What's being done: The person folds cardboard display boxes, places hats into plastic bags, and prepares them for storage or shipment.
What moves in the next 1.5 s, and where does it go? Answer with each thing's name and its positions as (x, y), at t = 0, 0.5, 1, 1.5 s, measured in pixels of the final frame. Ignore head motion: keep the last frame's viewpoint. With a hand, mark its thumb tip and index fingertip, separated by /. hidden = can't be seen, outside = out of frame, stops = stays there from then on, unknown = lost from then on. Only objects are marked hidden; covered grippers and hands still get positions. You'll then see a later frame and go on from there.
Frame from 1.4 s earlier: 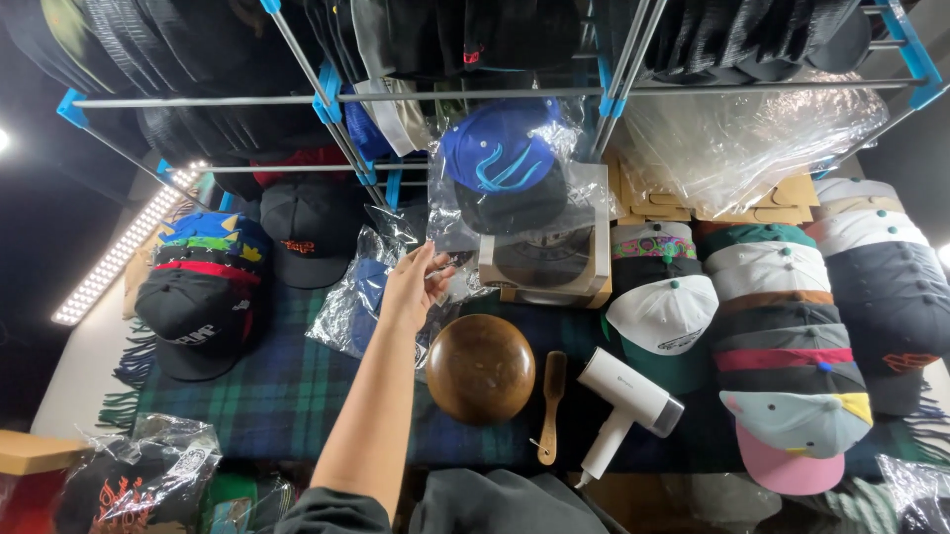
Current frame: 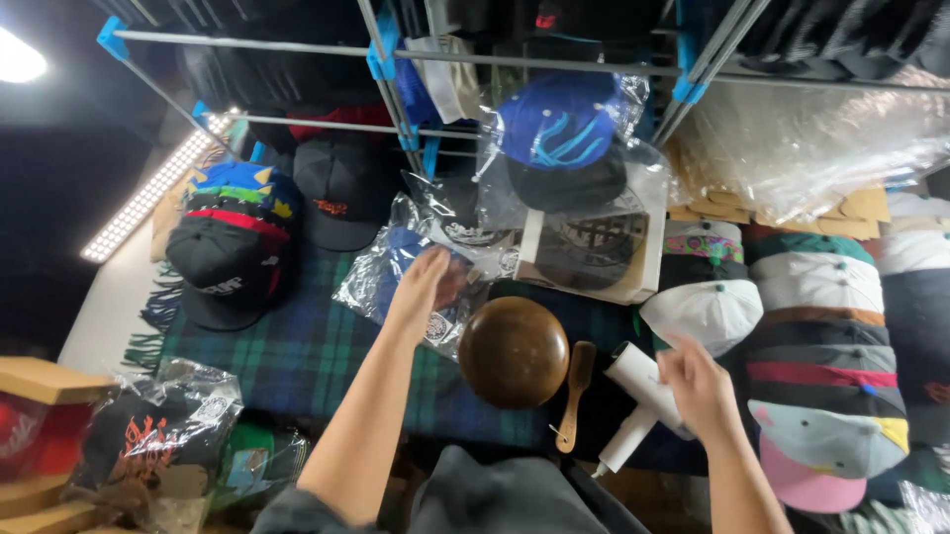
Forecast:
left hand: (445, 252)/(441, 249) (351, 372)/(361, 367) (264, 344)/(269, 342) (207, 320)/(221, 331)
right hand: (661, 359)/(662, 337) (420, 405)/(412, 403) (308, 335)/(310, 338) (304, 345)/(312, 346)

